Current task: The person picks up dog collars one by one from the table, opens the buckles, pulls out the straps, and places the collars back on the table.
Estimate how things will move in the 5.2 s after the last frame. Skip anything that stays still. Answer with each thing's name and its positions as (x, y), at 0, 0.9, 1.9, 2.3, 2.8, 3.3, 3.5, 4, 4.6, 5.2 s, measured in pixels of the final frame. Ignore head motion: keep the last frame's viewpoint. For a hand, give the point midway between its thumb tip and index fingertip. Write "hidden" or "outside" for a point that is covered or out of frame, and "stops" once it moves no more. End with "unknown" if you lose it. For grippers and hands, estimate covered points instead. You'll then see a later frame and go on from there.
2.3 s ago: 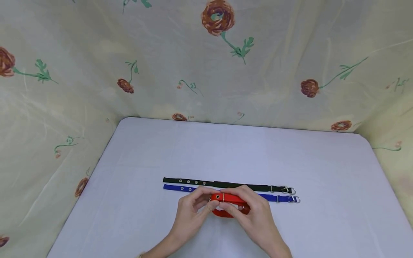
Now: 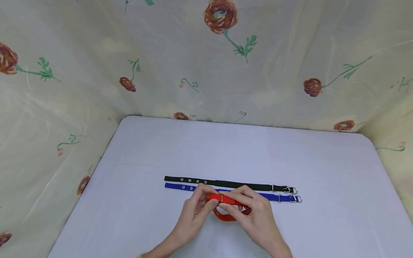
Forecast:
red dog collar: (228, 206) (228, 206) (228, 205) (229, 207) (229, 209) (228, 205) (227, 206) (222, 207) stops
left hand: (224, 191) (227, 191) (220, 189) (214, 183) (216, 183) (226, 190) (226, 189) (227, 193) (233, 199) (234, 200)
right hand: (228, 194) (230, 195) (230, 194) (233, 193) (233, 194) (235, 190) (235, 189) (232, 192) (229, 197) (235, 201)

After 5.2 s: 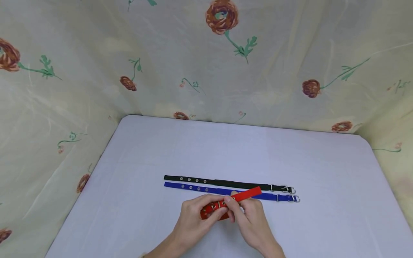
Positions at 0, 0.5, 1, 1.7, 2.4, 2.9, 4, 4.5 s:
left hand: (233, 198) (232, 195) (230, 193) (227, 190) (226, 189) (227, 188) (226, 198) (228, 200)
right hand: (234, 200) (231, 197) (231, 196) (226, 195) (232, 195) (230, 194) (236, 190) (237, 188)

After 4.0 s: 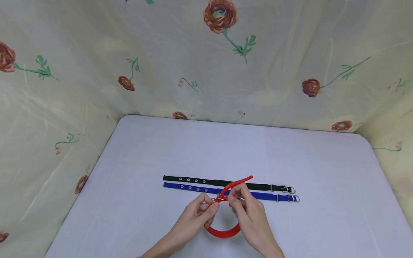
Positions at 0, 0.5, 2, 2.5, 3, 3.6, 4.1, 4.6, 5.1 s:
left hand: (225, 199) (228, 201) (227, 201) (226, 198) (223, 197) (225, 190) (223, 190) stops

